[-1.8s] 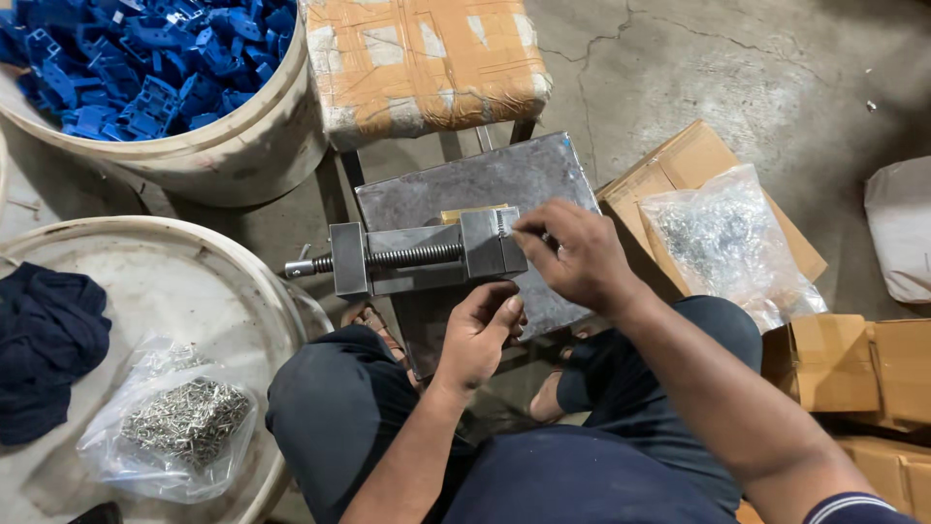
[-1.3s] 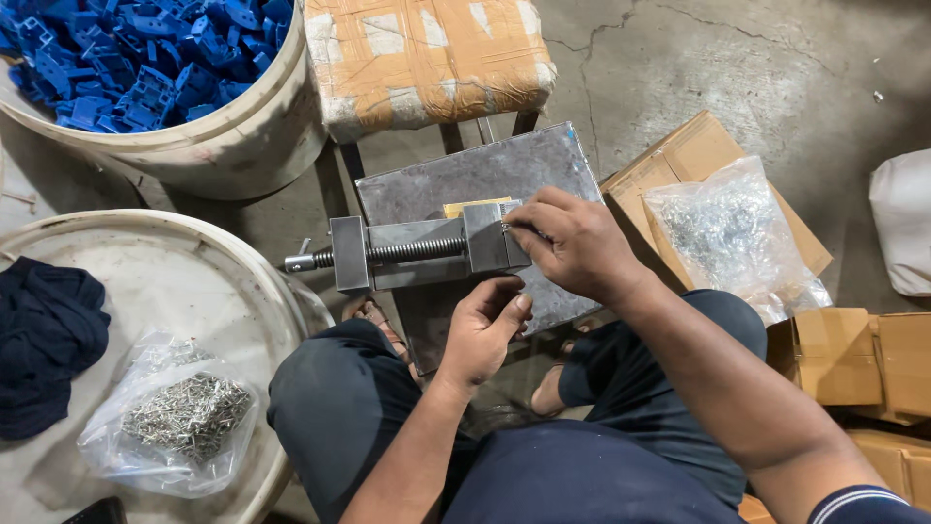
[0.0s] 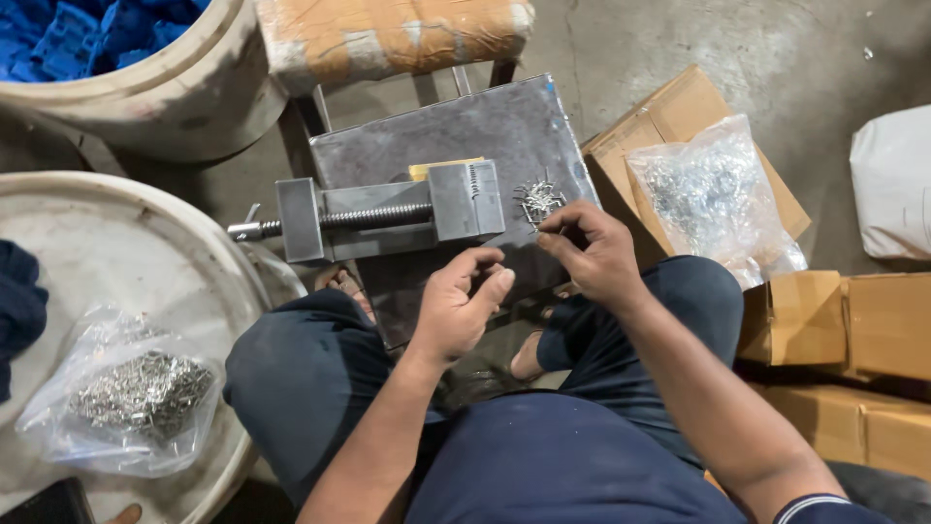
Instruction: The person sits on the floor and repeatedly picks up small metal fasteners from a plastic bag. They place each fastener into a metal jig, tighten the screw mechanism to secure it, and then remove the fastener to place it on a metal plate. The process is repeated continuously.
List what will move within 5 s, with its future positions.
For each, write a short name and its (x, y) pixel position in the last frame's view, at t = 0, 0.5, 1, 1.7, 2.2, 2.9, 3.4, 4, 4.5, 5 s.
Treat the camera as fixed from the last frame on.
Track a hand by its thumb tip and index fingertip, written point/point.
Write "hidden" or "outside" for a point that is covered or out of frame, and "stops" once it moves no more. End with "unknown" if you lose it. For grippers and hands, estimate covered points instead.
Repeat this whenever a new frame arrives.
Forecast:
small bent metal pin: (532, 234) (500, 259) (494, 260) (507, 266) (490, 202) (478, 189) (476, 193) hidden hidden hidden
small bent metal pin: hidden hidden hidden hidden hidden hidden hidden hidden (539, 234) (514, 265)
left hand: (509, 278)/(507, 259) (500, 272)/(510, 268) (494, 270)/(501, 273) (512, 276)/(520, 275) (512, 275)/(509, 258) (513, 279)/(511, 262) (513, 279)/(511, 262) (514, 282)/(509, 264) (511, 281)/(511, 268) (509, 275)/(516, 278)
right hand: (542, 238)/(545, 227) (510, 259)/(508, 249) (499, 264)/(493, 244) (517, 268)/(519, 261) (502, 213)/(507, 203) (487, 195)/(492, 186) (485, 199)/(486, 191) (556, 207)/(555, 194) (542, 247)/(551, 234) (532, 261)/(530, 270)

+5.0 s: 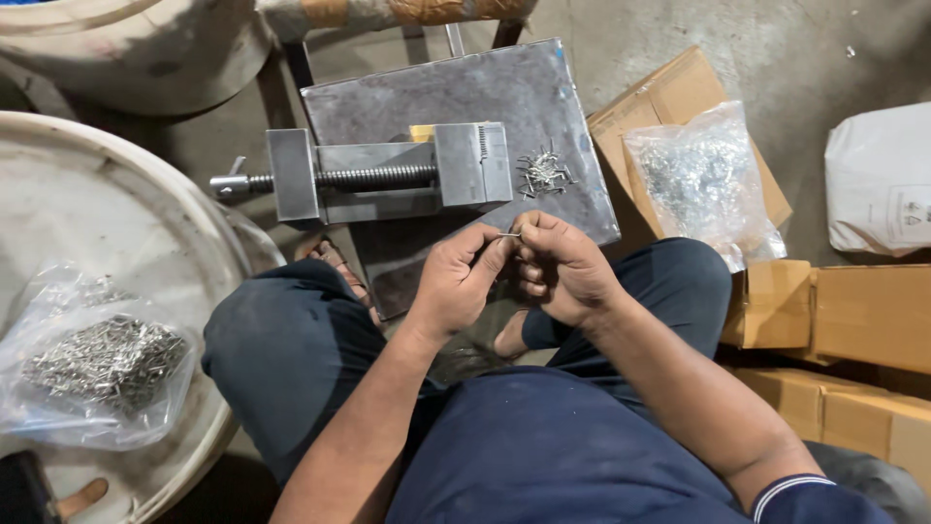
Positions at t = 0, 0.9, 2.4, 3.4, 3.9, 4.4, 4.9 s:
small bent metal pin: (511, 234) (484, 164) hidden hidden hidden hidden hidden
small bent metal pin: hidden hidden hidden (516, 193) (503, 233) (510, 247) (494, 198)
left hand: (506, 244)/(512, 248) (487, 235)/(496, 230) (498, 243)/(498, 235) (499, 244)/(499, 235) (504, 248)/(507, 242) (503, 256)/(501, 254) (485, 231)/(484, 223)
right hand: (530, 231)/(527, 240) (504, 172)/(507, 163) (550, 211)/(549, 198) (524, 202)/(524, 189) (514, 234)/(518, 229) (524, 252)/(524, 239) (506, 199)/(510, 188)

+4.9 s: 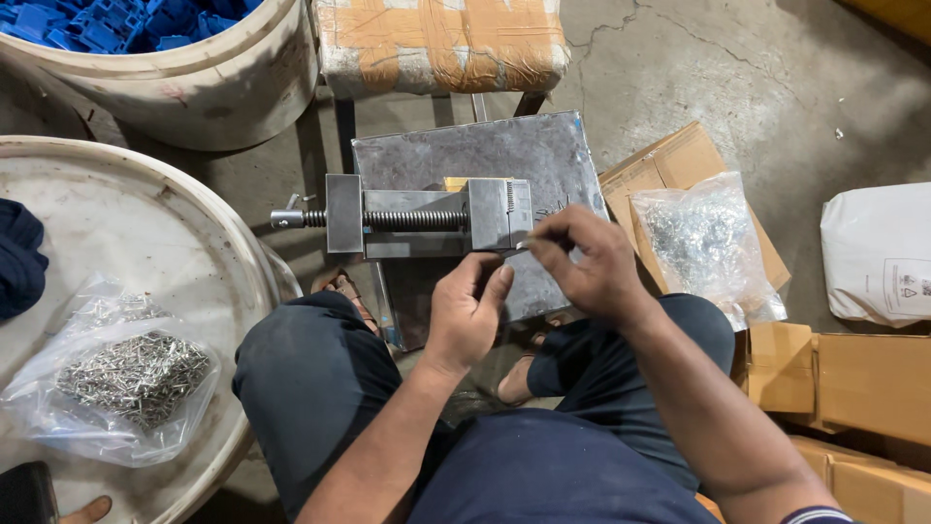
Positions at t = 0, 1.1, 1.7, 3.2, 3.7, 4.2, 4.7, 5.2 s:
small bent metal pin: (521, 245) (511, 224) hidden hidden hidden hidden hidden hidden
small bent metal pin: hidden hidden hidden (546, 264) (548, 283) (529, 284) (517, 233) hidden
left hand: (510, 273)/(509, 266) (520, 279)/(512, 277) (531, 287)/(518, 279) (534, 294)/(527, 275) (539, 296)/(531, 271) (525, 287)/(526, 294) (524, 287)/(522, 284) (534, 289)/(525, 282)
right hand: (531, 246)/(535, 237) (525, 231)/(520, 217) (564, 257)/(565, 241) (557, 280)/(556, 268) (555, 287)/(555, 283) (542, 287)/(545, 278) (526, 241)/(527, 232) (603, 241)/(606, 226)

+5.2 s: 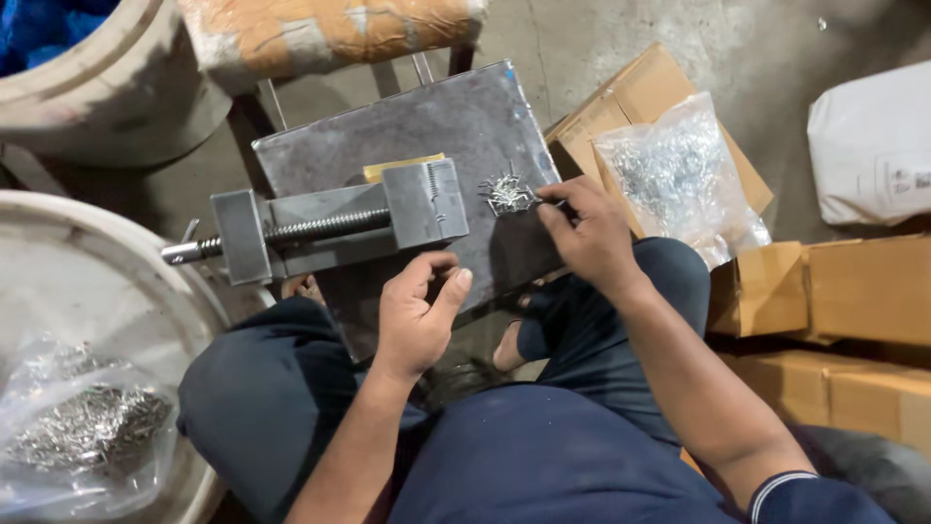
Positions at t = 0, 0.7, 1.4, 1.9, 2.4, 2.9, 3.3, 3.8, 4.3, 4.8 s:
small bent metal pin: hidden (506, 205) (481, 264) (459, 234) (431, 216) hidden hidden hidden hidden hidden
small bent metal pin: hidden hidden hidden hidden hidden hidden hidden (529, 197) (524, 201) (468, 269)
left hand: (465, 274)/(459, 265) (471, 276)/(463, 265) (466, 273)/(462, 251) (448, 264)/(458, 268) (461, 268)/(460, 264) (464, 272)/(460, 260) (470, 270)/(462, 262) (471, 274)/(463, 268) (473, 273)/(465, 265) (464, 269)/(467, 274)
right hand: (540, 204)/(541, 187) (513, 214)/(517, 204) (504, 260)/(500, 263) (468, 244)/(471, 236) (446, 224)/(446, 215) (514, 202)/(513, 186) (539, 220)/(539, 204) (536, 203)/(534, 189) (534, 206)/(536, 197) (479, 267)/(478, 260)

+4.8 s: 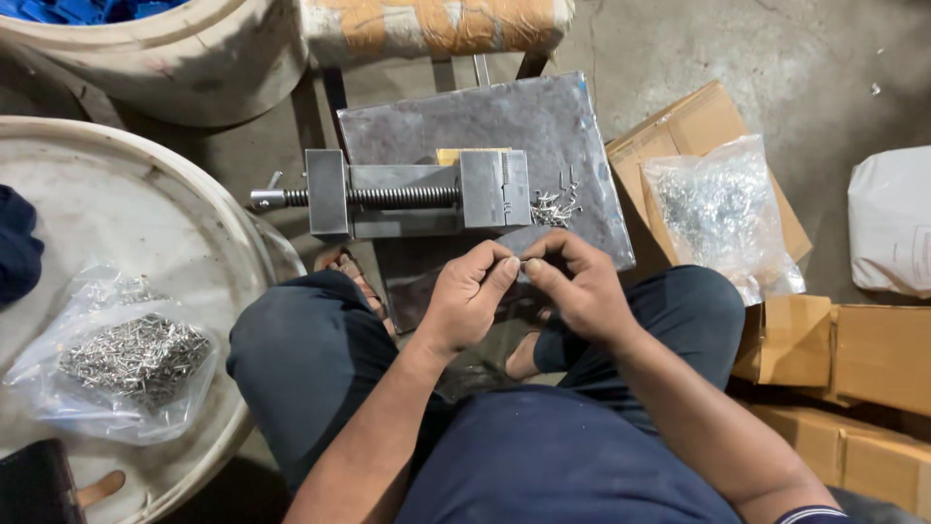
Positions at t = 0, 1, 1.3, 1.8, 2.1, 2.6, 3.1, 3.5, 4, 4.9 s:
small bent metal pin: hidden hidden hidden hidden hidden (571, 219) (515, 259) (516, 209) (508, 207) hidden
right hand: (532, 263)/(531, 257) (567, 194)/(565, 183) (594, 197)/(596, 183) (586, 196)/(590, 185) (582, 197)/(580, 188) (578, 215)/(580, 210) (526, 262)/(525, 254) (533, 215)/(536, 206) (519, 212)/(523, 204) (587, 187)/(587, 173)

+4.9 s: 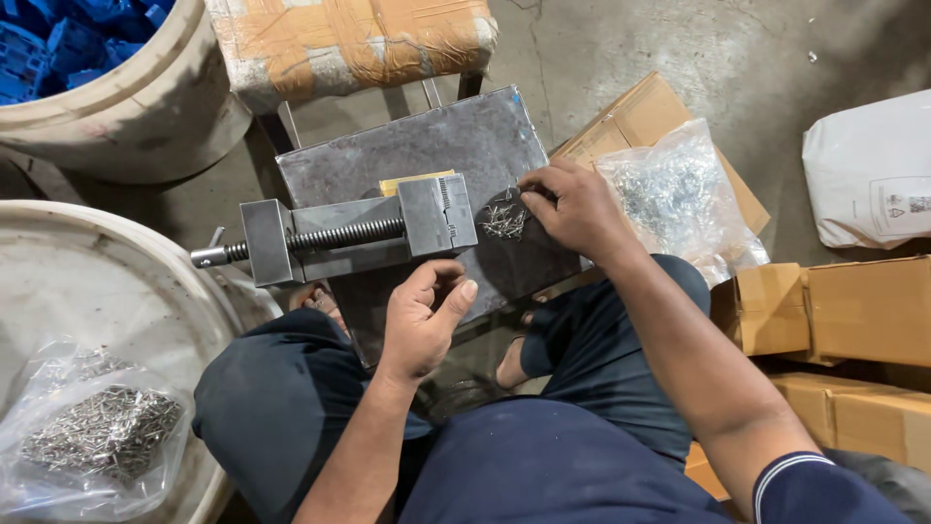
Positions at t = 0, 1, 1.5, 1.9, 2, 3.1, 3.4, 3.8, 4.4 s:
small bent metal pin: hidden (468, 286) (448, 227) (448, 238) hidden hidden hidden hidden hidden
right hand: (527, 197)/(526, 182) (478, 291)/(476, 281) (461, 231)/(463, 221) (467, 247)/(467, 237) (468, 246)/(469, 237) (539, 202)/(538, 191) (549, 217)/(548, 205) (535, 214)/(537, 206) (527, 235)/(533, 224)

